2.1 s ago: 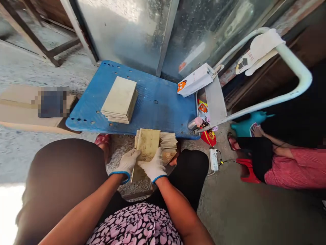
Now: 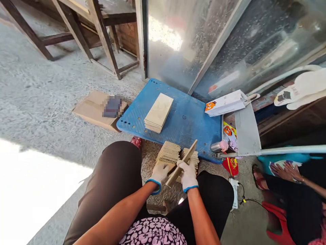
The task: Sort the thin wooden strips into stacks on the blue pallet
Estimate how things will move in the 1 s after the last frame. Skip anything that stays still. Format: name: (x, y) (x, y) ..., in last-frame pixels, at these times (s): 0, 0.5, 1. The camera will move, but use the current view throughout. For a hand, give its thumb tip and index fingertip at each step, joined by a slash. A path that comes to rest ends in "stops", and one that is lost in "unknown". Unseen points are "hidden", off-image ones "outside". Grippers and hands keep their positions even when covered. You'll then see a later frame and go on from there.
thin wooden strip: (182, 163) (185, 127) (178, 126)
left hand: (167, 167)/(170, 173) (173, 176)/(175, 178) (172, 178)/(174, 179)
right hand: (179, 162)/(185, 156) (178, 126)/(188, 124) (170, 127)/(185, 124)

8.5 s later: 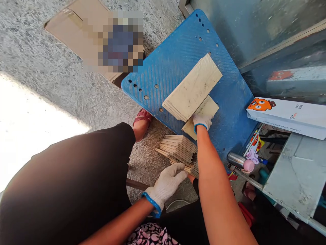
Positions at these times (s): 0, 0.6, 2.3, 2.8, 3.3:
thin wooden strip: hidden hidden hidden (183, 170) (177, 164)
left hand: (185, 174)/(186, 174) (186, 174)/(187, 173) (190, 177)/(193, 175) (178, 175)/(178, 171) (170, 166)/(171, 154)

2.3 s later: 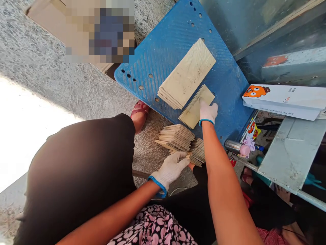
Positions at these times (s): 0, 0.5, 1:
thin wooden strip: hidden (181, 157) (175, 152)
left hand: (188, 161)/(190, 159) (177, 162)/(177, 158) (168, 154)/(169, 143)

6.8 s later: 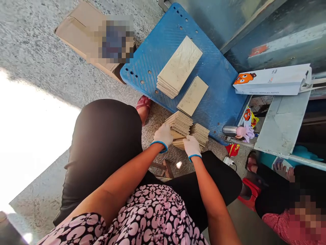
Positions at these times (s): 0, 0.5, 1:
left hand: (170, 135)/(169, 129) (164, 138)/(165, 138) (170, 143)/(170, 139)
right hand: (184, 140)/(184, 139) (183, 142)/(185, 137) (172, 155)/(180, 142)

